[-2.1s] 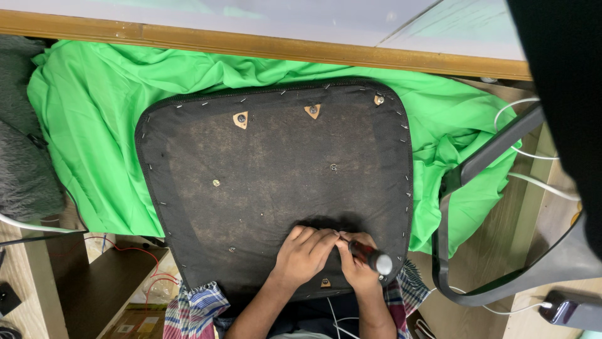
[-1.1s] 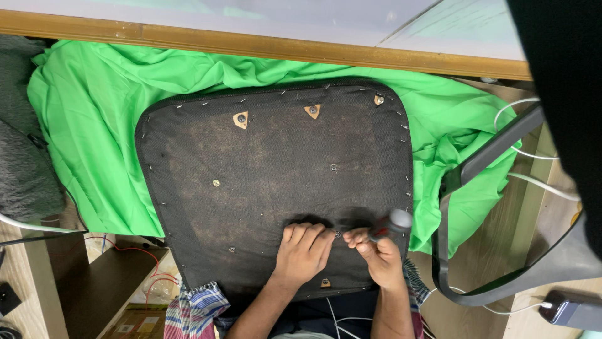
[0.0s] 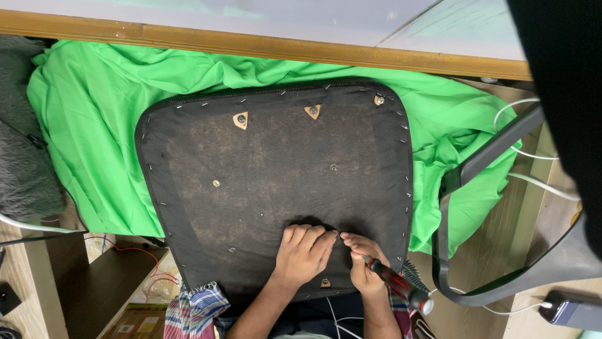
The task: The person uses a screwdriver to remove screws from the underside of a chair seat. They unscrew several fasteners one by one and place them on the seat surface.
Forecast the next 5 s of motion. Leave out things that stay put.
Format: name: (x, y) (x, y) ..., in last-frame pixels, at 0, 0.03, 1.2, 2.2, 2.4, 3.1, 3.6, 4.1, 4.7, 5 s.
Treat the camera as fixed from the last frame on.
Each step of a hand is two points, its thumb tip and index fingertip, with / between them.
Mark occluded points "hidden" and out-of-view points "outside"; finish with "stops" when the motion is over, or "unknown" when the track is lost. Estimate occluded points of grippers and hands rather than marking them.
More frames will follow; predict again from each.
red and black screwdriver: (386, 274) (386, 270) (372, 268) (358, 274) (367, 269) (371, 257) (363, 258) (362, 281) stops
right hand: (354, 250)/(353, 247) (353, 250)/(352, 246) (342, 245)/(342, 239) (330, 246)/(340, 241) (336, 246)/(339, 240) (340, 255)/(346, 238) (350, 260)/(354, 239) (338, 270)/(354, 262) (338, 269)/(355, 263) (347, 275)/(353, 262)

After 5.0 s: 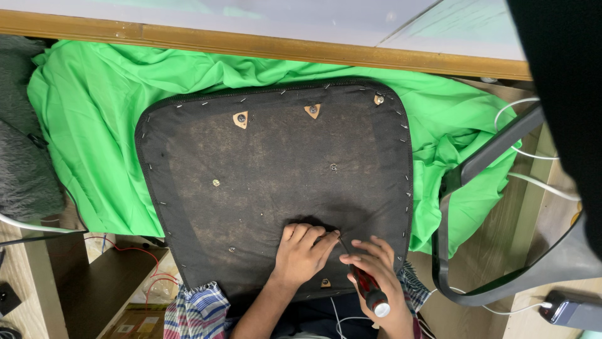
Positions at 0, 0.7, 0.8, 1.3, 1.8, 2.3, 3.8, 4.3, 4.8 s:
red and black screwdriver: (364, 280) (362, 280) (359, 280) (375, 280) (363, 277) (373, 257) (370, 197) (378, 195) (354, 177)
left hand: (338, 240)/(337, 233) (338, 240)/(339, 234) (338, 240)/(338, 234) (337, 240)/(336, 232) (289, 226)/(284, 211) (288, 226)/(281, 204) (330, 172)/(328, 167) (334, 169)/(334, 163) (329, 170)/(328, 166)
right hand: (346, 275)/(352, 262) (345, 274)/(354, 264) (341, 272)/(354, 266) (350, 270)/(362, 258) (336, 247)/(332, 244) (340, 240)/(338, 234) (332, 175)/(335, 166) (344, 177)/(350, 155) (333, 171)/(334, 169)

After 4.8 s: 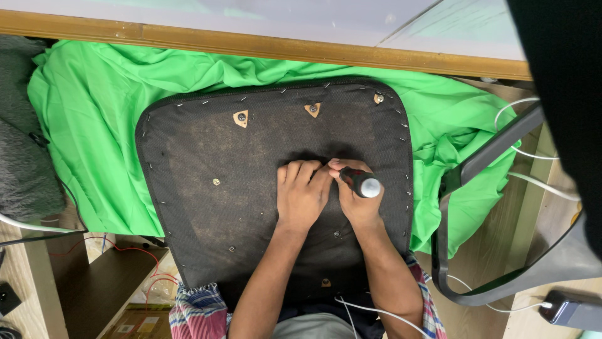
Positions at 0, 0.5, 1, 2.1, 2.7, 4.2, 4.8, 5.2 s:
red and black screwdriver: (354, 178) (350, 184) (355, 162) (362, 168) (368, 160) (359, 250) (282, 236) (294, 225)
black chair seat: (277, 187) (277, 187) (277, 187) (277, 187) (277, 187) (314, 196) stops
left hand: (329, 171)/(329, 167) (332, 171)/(329, 169) (331, 169)/(329, 165) (331, 169)/(328, 168) (331, 175)/(330, 166) (248, 194)/(228, 171) (251, 197)/(248, 177) (254, 186)/(249, 175)
right hand: (333, 172)/(334, 171) (333, 175)/(330, 167) (331, 167)/(335, 162) (332, 167)/(337, 162) (335, 165)/(341, 164) (346, 213)/(345, 210) (258, 207)/(256, 188) (259, 202)/(261, 193)

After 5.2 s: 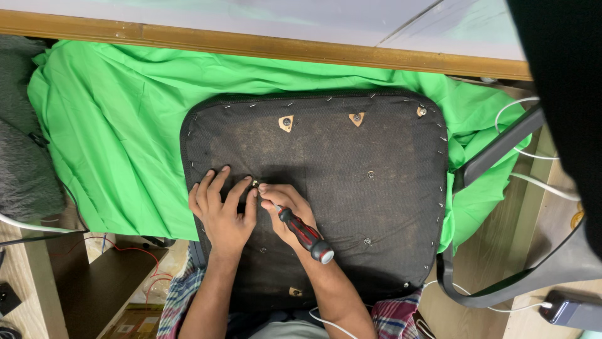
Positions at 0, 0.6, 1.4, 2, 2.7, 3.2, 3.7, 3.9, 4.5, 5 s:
red and black screwdriver: (295, 224) (268, 211) (250, 203) (239, 208) (255, 202) (285, 207) (287, 209) (285, 200) (261, 203) (263, 197)
right hand: (260, 201)/(261, 192) (254, 197)/(251, 182) (259, 188)/(247, 181) (252, 190)/(246, 186) (247, 189)/(249, 181) (267, 203)/(268, 200) (273, 209)/(273, 206) (276, 207)/(276, 205) (280, 207)/(277, 202) (282, 205)/(279, 201)

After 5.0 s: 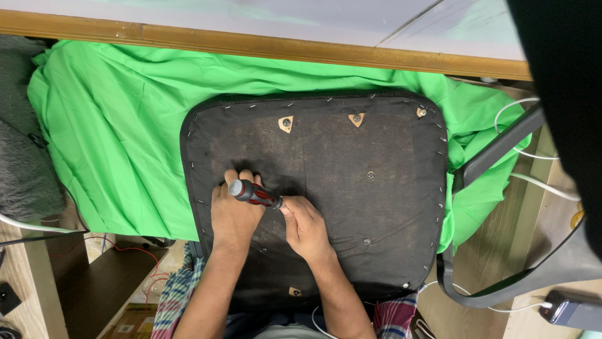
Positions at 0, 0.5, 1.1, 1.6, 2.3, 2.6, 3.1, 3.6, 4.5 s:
red and black screwdriver: (262, 197) (263, 196) (265, 196) (275, 197) (279, 252) (289, 257) (301, 256) (302, 268) (360, 260)
left hand: (256, 177)/(247, 185) (264, 185)/(247, 195) (254, 188)/(243, 195) (274, 226)/(268, 205) (271, 248)/(274, 234) (295, 272)/(285, 241) (292, 266)/(292, 247) (301, 271)/(286, 241) (304, 253)/(278, 227)
right hand: (281, 206)/(279, 201) (282, 207)/(279, 201) (282, 206)/(279, 201) (288, 208)/(284, 202) (287, 239)/(281, 237) (287, 246)/(285, 241) (294, 255)/(289, 243) (293, 259)/(294, 253) (345, 250)/(346, 244)

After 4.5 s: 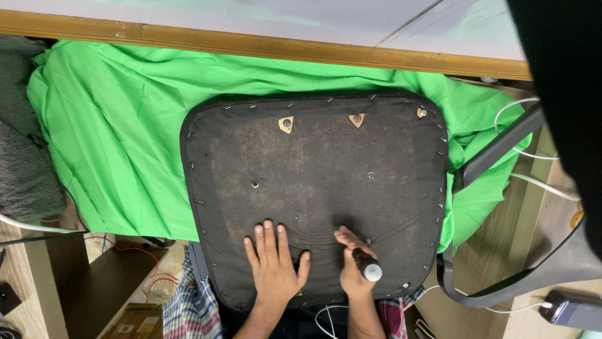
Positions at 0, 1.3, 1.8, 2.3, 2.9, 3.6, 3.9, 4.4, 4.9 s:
red and black screwdriver: (362, 259) (411, 279) (421, 277) (401, 292) (390, 292) (399, 298) (408, 292) (398, 290) (401, 288)
left hand: (306, 252)/(279, 226) (365, 245)/(366, 242) (368, 246)/(369, 240) (368, 247)/(370, 239) (368, 248)/(368, 239) (368, 247)/(371, 240) (373, 247)/(370, 240) (373, 247)/(369, 241) (367, 247)/(372, 240)
right hand: (347, 249)/(348, 243) (382, 257)/(383, 252) (410, 285)/(412, 261) (383, 289)/(382, 280) (371, 299)/(381, 289) (381, 312)/(391, 303) (396, 293)/(414, 287) (384, 301)/(401, 292) (390, 304)/(401, 276)

